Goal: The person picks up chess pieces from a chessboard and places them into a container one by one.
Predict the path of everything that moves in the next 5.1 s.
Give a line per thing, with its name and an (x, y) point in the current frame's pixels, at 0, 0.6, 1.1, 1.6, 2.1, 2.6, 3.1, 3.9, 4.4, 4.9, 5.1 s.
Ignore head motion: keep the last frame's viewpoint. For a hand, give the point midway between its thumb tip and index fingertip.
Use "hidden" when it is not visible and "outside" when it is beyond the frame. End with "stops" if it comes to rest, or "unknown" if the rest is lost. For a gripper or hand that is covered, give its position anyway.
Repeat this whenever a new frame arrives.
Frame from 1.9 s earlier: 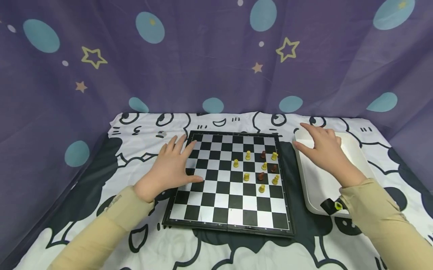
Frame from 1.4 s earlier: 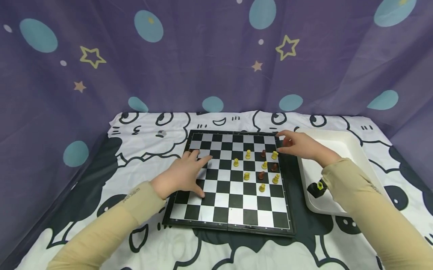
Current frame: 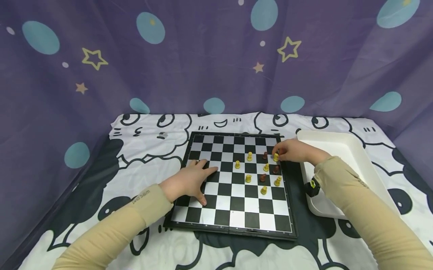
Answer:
short yellow chess piece: (276, 157) (277, 154) (282, 145) (297, 133) (310, 132) (312, 140) (307, 144) stops
right hand: (270, 157) (272, 154) (277, 145) (292, 134) (304, 131) (306, 140) (302, 144) (302, 146) (307, 143) (307, 139) (304, 138)

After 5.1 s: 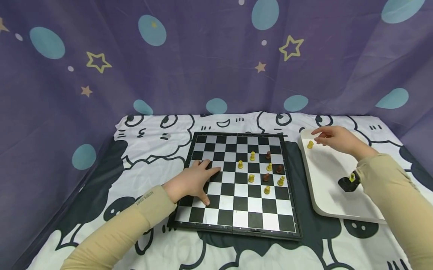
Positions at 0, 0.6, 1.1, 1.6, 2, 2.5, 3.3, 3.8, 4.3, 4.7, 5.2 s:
dark brown chess pawn: (279, 170) (279, 170) (279, 170) (279, 170) (279, 170) (279, 170) (279, 168) (278, 168) (277, 166) (277, 163) (281, 157)
right hand: (308, 138) (300, 138) (283, 146) (270, 156) (271, 163) (272, 168) (274, 169) (274, 170) (273, 165) (273, 162) (277, 156)

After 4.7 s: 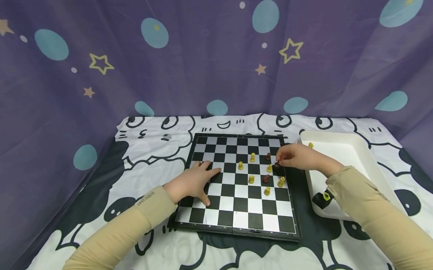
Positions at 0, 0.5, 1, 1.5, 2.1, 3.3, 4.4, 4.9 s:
dark brown chess pawn: (277, 164) (281, 158) (287, 154) (302, 153) (318, 141) (321, 146) stops
right hand: (273, 163) (277, 157) (283, 154) (298, 152) (314, 140) (317, 143) (315, 145) (319, 143)

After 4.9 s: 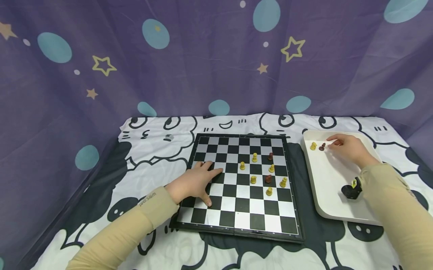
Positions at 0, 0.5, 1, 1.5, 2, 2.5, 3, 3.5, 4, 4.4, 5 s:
right hand: (323, 143) (323, 142) (318, 142) (312, 147) (304, 150) (290, 158) (278, 171) (277, 180) (276, 184) (277, 184) (277, 180)

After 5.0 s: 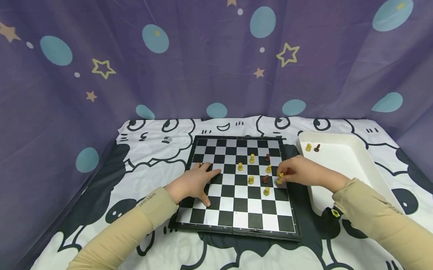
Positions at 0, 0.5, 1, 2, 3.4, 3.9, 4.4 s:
tall yellow chess piece: (280, 178) (280, 171) (283, 168) (309, 151) (330, 147) (325, 147) (325, 148)
right hand: (274, 180) (275, 173) (278, 170) (304, 153) (324, 146) (320, 147) (320, 147)

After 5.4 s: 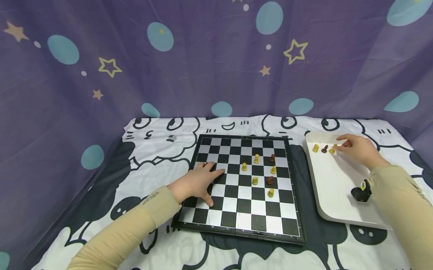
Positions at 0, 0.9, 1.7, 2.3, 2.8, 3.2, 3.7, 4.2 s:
right hand: (332, 144) (331, 144) (315, 147) (297, 148) (285, 148) (276, 149) (269, 153) (267, 156)

